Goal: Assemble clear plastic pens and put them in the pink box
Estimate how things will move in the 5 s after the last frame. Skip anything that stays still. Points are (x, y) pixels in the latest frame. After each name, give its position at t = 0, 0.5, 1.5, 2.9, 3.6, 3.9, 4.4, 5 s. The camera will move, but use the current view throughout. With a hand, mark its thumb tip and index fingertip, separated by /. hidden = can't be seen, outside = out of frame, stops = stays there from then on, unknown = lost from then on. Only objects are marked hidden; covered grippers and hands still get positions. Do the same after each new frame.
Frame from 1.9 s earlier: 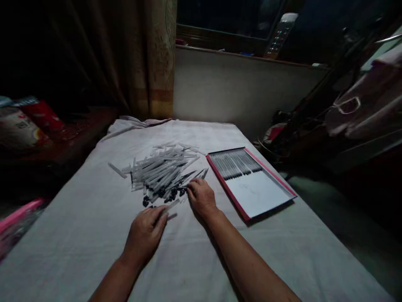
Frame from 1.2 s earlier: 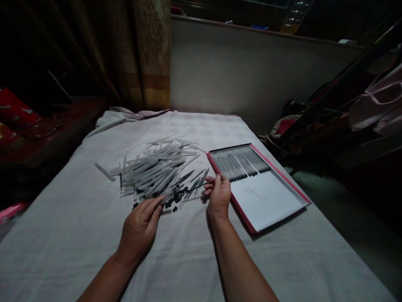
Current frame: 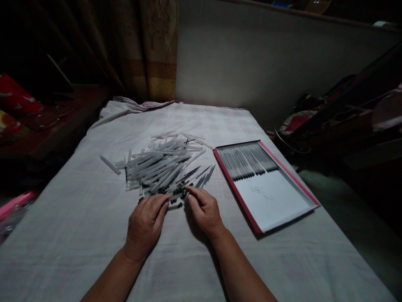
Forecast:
clear plastic pen barrel: (168, 200) (168, 199) (175, 204) (179, 203) stops
small black pen end plug: hidden (185, 199) (194, 200) (193, 200) (191, 202) stops
left hand: (167, 204)/(170, 196) (168, 204)/(172, 196) (171, 208)/(177, 201) (174, 210)/(178, 201) stops
right hand: (188, 198)/(180, 192) (185, 205)/(182, 205) (196, 200)/(194, 197) (190, 204)/(192, 198) (192, 206)/(189, 201) (192, 206)/(191, 211) (193, 206)/(192, 209) (193, 207)/(192, 204)

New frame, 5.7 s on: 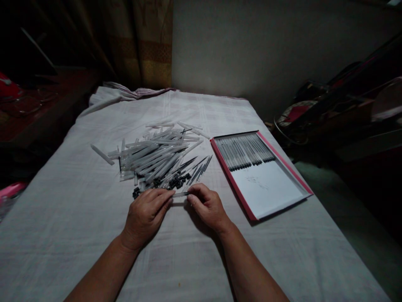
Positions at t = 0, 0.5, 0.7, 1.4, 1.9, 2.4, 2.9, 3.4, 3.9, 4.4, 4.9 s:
clear plastic pen barrel: (175, 195) (176, 197) (176, 197) (177, 198) (169, 195) (174, 199) (180, 186) (174, 191) (175, 195) (173, 200) (176, 191)
clear pen cap: hidden hidden hidden hidden (128, 176) (125, 182) (147, 189) (149, 191) (157, 195) (158, 201) (162, 187)
left hand: (170, 201)/(176, 193) (171, 202)/(176, 195) (171, 202)/(176, 195) (173, 203)/(178, 196) (125, 181)/(125, 176) (127, 185)/(127, 180) (149, 188)/(146, 181) (153, 192)/(147, 187) (161, 196)/(161, 192) (165, 202)/(164, 199) (162, 198)/(158, 182)
right hand: (189, 196)/(187, 196) (189, 195)/(187, 202) (190, 194)/(189, 204) (186, 198)/(182, 200) (189, 194)/(186, 198) (191, 193)/(188, 194) (200, 188)/(197, 184) (194, 191)/(192, 187) (193, 197)/(186, 199) (190, 199)/(186, 203) (194, 196)/(188, 198)

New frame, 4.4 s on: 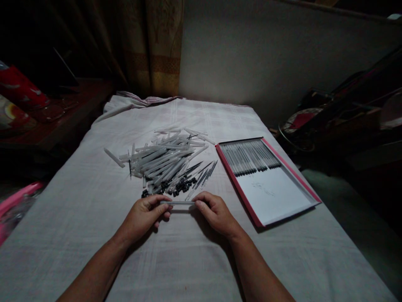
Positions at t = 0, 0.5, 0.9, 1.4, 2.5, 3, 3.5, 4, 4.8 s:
clear plastic pen barrel: (180, 203) (183, 193) (244, 154) (231, 158) hidden hidden hidden hidden hidden
clear pen cap: (166, 203) (170, 189) hidden hidden hidden hidden hidden hidden hidden
clear plastic pen barrel: hidden hidden hidden hidden hidden (177, 169) (177, 172) (165, 193) (169, 195)
left hand: (173, 204)/(171, 201) (170, 200)/(165, 185) (168, 200)/(168, 192) (167, 199)/(168, 192) (160, 198)/(162, 190) (159, 199)/(162, 190) (159, 199)/(162, 190) (160, 197)/(156, 179) (163, 202)/(167, 195)
right hand: (196, 202)/(193, 206) (200, 199)/(195, 201) (247, 159)/(244, 159) (236, 161)/(233, 164) (201, 173)/(196, 172) (181, 167)/(177, 163) (181, 168)/(178, 167) (179, 198)/(172, 195) (187, 179)/(185, 180)

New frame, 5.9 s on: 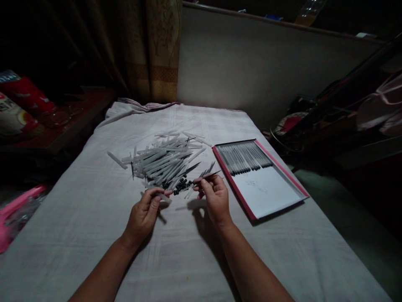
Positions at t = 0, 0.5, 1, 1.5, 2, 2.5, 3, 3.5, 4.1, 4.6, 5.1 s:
clear plastic pen barrel: (160, 195) (156, 194) (154, 192) (154, 193) (156, 194) (149, 193) (150, 190) (163, 196) (169, 196) stops
thin pen refill: (202, 180) (198, 182) (196, 188) (182, 194) (171, 193) hidden hidden hidden hidden hidden hidden
small black pen end plug: hidden hidden hidden hidden hidden hidden (191, 183) (184, 192) (182, 195) (180, 196) (184, 198)
left hand: (159, 197)/(162, 192) (159, 196)/(159, 191) (159, 194)/(156, 190) (158, 193)/(156, 190) (163, 198)/(162, 191) (153, 196)/(156, 190) (149, 194)/(154, 185) (163, 201)/(169, 191) (167, 202)/(171, 192) stops
right hand: (200, 178)/(204, 179) (191, 186)/(195, 186) (194, 185)/(191, 175) (191, 189)/(182, 197) (178, 190)/(170, 198) (177, 188)/(173, 184) (192, 183)/(193, 182) (186, 191)/(181, 188) (184, 196)/(179, 194) (184, 198)/(176, 196) (183, 201)/(179, 196)

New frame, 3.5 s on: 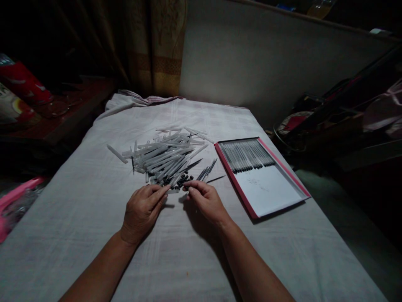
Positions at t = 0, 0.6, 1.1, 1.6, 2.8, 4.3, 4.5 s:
clear plastic pen barrel: (165, 192) (170, 192) (170, 193) (172, 194) (173, 194) (175, 199) (176, 199)
left hand: (165, 196)/(170, 186) (168, 197)/(172, 188) (168, 198)/(173, 189) (169, 199)/(174, 191) (170, 200)/(174, 192) (172, 203)/(177, 196) (171, 203)/(177, 196)
right hand: (187, 188)/(183, 185) (186, 193)/(181, 190) (186, 195)/(177, 192) (184, 197)/(180, 192) (185, 199)/(183, 194) (185, 199)/(186, 209) (185, 198)/(190, 212)

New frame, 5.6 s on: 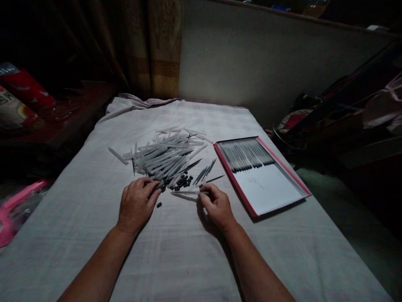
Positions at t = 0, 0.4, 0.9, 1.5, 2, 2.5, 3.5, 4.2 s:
clear plastic pen barrel: (188, 193) (186, 195) (187, 193) (185, 195) (184, 197) (182, 198) (236, 150) (228, 158)
clear pen cap: (157, 185) (158, 186) (162, 191) (167, 194) (169, 196) (169, 197) (226, 142) hidden
left hand: (159, 188)/(159, 183) (158, 189)/(157, 186) (160, 190)/(161, 188) (167, 196)/(169, 193) (168, 198)/(171, 197) (171, 199)/(171, 197) (164, 190)/(164, 185) (165, 192)/(165, 188)
right hand: (202, 194)/(200, 193) (199, 198)/(192, 195) (199, 195)/(194, 196) (201, 197)/(196, 197) (200, 198)/(195, 199) (196, 201)/(190, 201) (244, 157)/(238, 153) (233, 158)/(230, 157)

